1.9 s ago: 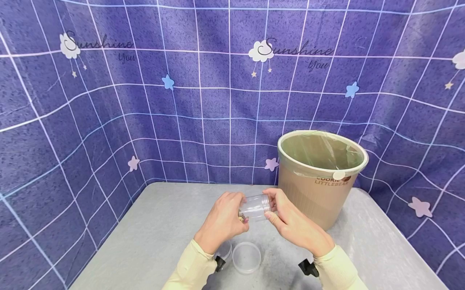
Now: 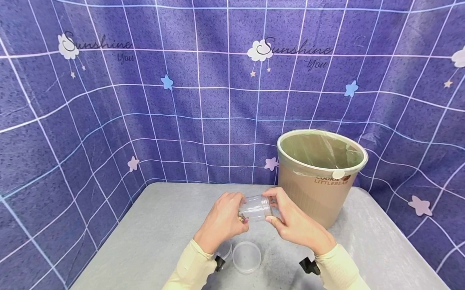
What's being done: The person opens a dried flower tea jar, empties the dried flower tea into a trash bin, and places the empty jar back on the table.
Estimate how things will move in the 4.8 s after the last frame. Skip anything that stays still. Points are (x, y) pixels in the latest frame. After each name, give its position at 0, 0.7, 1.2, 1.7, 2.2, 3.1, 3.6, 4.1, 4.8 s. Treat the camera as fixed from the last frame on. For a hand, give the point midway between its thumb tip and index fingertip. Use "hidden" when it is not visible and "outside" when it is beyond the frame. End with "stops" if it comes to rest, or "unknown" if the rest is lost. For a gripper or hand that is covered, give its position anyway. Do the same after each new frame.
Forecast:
right hand: (261, 208) (262, 209) (263, 211) (264, 211) (262, 208) (262, 196) (263, 200) stops

